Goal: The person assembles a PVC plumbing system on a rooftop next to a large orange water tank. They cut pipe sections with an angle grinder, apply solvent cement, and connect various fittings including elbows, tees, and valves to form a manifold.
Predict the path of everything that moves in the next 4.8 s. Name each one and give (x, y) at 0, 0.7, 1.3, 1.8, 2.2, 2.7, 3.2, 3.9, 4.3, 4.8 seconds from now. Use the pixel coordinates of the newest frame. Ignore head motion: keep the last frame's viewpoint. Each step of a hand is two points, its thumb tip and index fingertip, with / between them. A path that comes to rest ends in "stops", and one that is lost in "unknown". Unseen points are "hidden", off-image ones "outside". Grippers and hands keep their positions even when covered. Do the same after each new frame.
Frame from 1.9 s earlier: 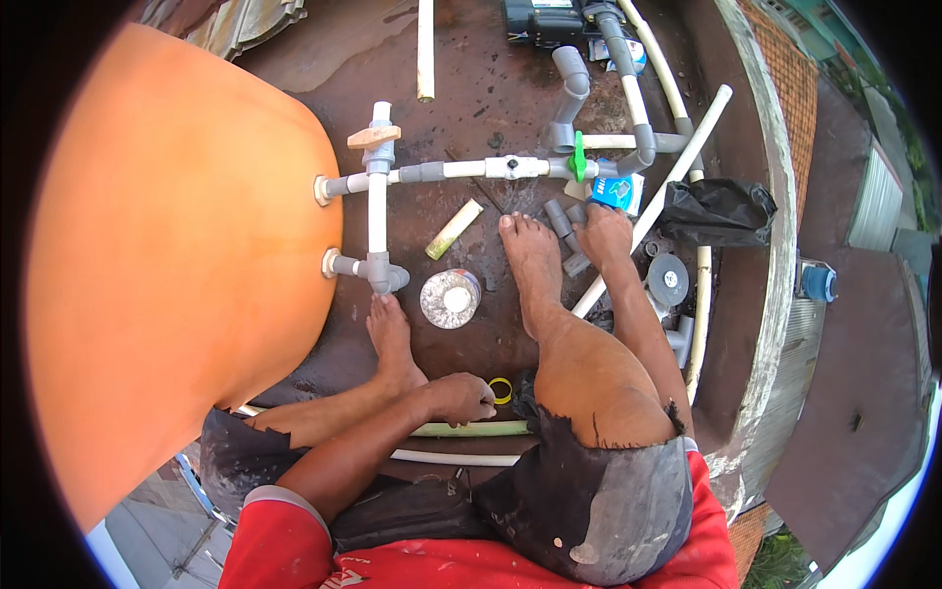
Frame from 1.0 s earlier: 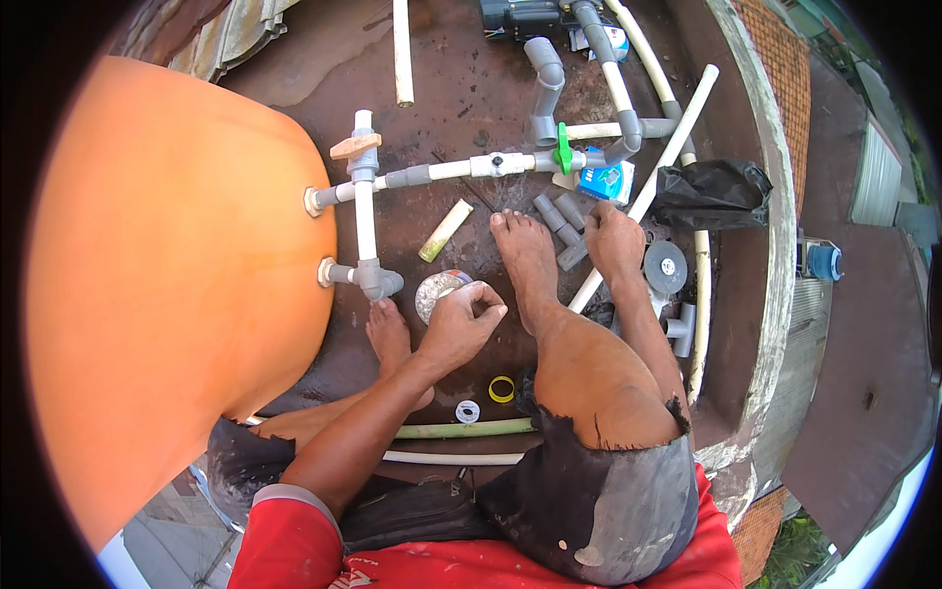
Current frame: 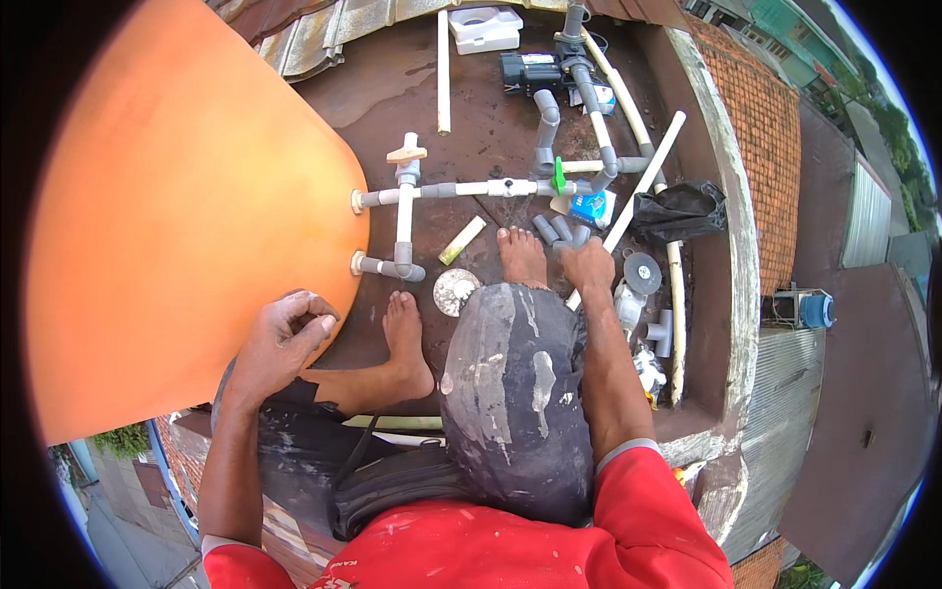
gray PVC tee fitting: (575, 239) (552, 194) (547, 190) (548, 185) (545, 188) (543, 187) (544, 184) (547, 182) (549, 178) (548, 172)
left hand: (330, 318)/(329, 322) (386, 236)/(394, 227) (382, 252)/(386, 245) (386, 258)/(391, 250) (386, 263)/(388, 252) (386, 265)/(387, 253) (384, 266)/(385, 256) stops
right hand: (569, 246)/(591, 245) (563, 194)/(561, 206) (553, 199)/(553, 200) (551, 197)/(551, 201) (551, 197)/(551, 202) (550, 196)/(548, 202) (551, 197)/(550, 201) (557, 196)/(555, 198) stops

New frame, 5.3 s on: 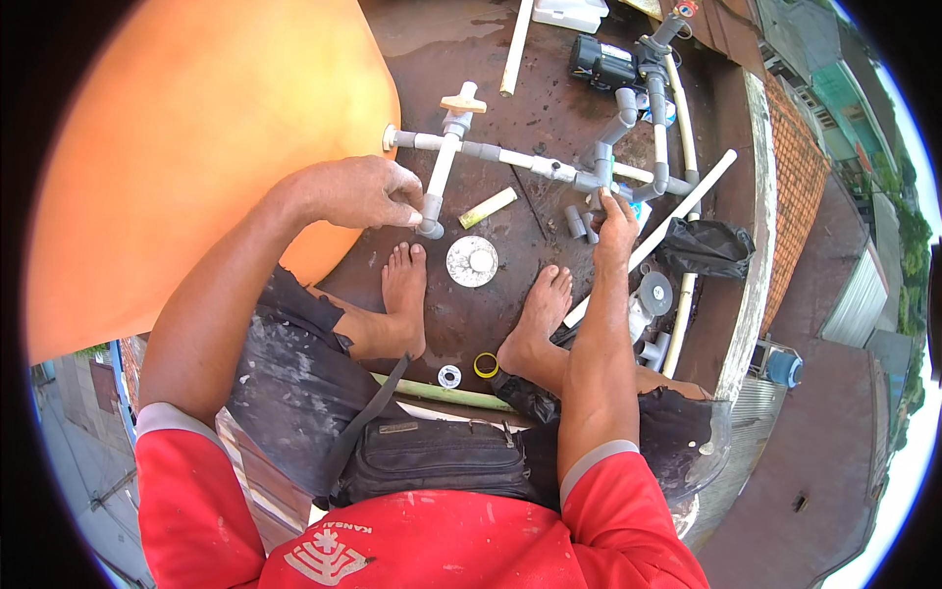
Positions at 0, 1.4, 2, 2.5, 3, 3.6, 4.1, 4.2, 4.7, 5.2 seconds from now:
gray PVC tee fitting: (602, 168) (602, 177) (599, 173) (599, 173) (598, 174) (598, 174) (529, 165) (517, 152) (513, 122) (508, 119)
left hand: (412, 220)/(412, 209) (395, 221)/(399, 215) (394, 220)/(401, 210) (396, 221)/(400, 211) (397, 221)/(403, 211) (397, 222)/(401, 211) (402, 226)/(402, 214) (398, 229)/(398, 216) (384, 235)/(387, 223) (389, 232)/(392, 218)
right hand: (605, 190)/(600, 190) (604, 188)/(602, 187) (602, 187)/(601, 187) (602, 188)/(602, 188) (602, 188)/(601, 187) (602, 189)/(600, 189) (547, 174)/(526, 165) (535, 161)/(514, 152) (521, 134)/(509, 120) (516, 134)/(505, 118)

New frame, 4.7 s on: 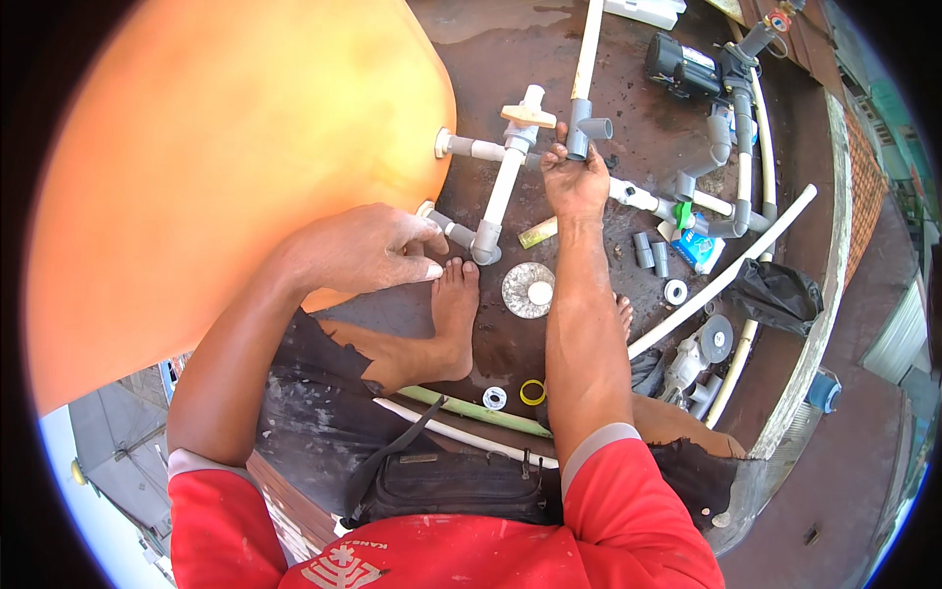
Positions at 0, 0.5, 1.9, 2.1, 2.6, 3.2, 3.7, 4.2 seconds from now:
gray PVC tee fitting: (583, 130) (578, 126) (608, 254) (601, 263) stops
left hand: (425, 272)/(431, 251) (430, 271)/(436, 249) (443, 260)/(450, 237) (446, 262)/(456, 239) (425, 278)/(434, 250) (423, 268)/(431, 251) (604, 233)/(587, 240) (592, 267)/(577, 262)
right hand: (592, 144)/(578, 126) (585, 143)/(573, 124) (612, 265)/(630, 257) (616, 230)/(625, 235) (574, 87)/(563, 103) (638, 308)/(642, 304) (655, 328)/(655, 332) (657, 333)/(658, 339)

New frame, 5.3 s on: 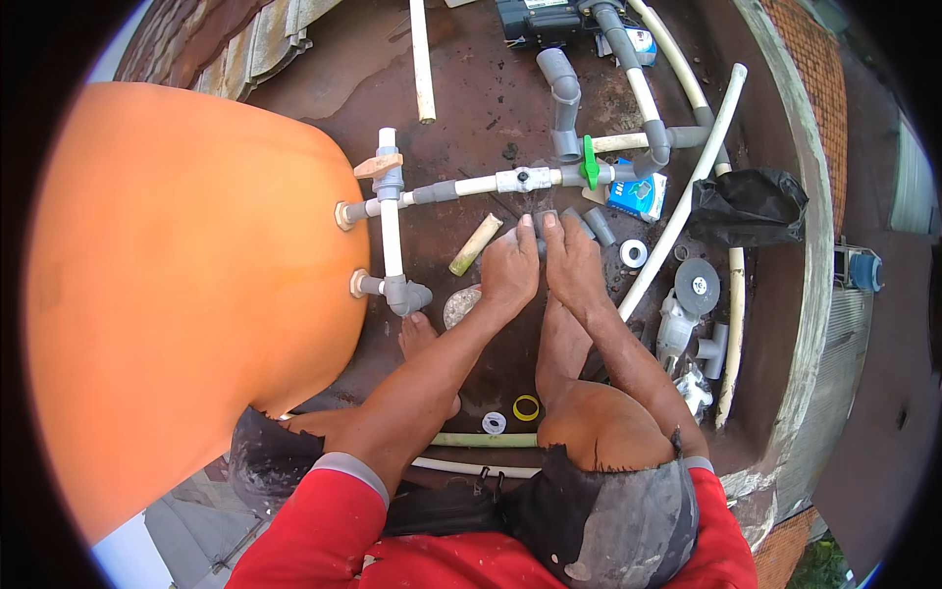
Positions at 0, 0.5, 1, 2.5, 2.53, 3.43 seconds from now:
gray PVC tee fitting: (539, 236) (560, 252) (499, 220) (577, 267) stops
left hand: (527, 221)/(531, 242) (539, 227)/(539, 267) (464, 208)/(490, 247) (503, 284)/(504, 294) (498, 285)/(499, 294) (449, 355)/(446, 351)
right hand: (538, 224)/(557, 236) (546, 275)/(556, 259) (545, 303)/(550, 304) (713, 306)/(716, 309) (725, 322)/(729, 325) (698, 370)/(702, 369)

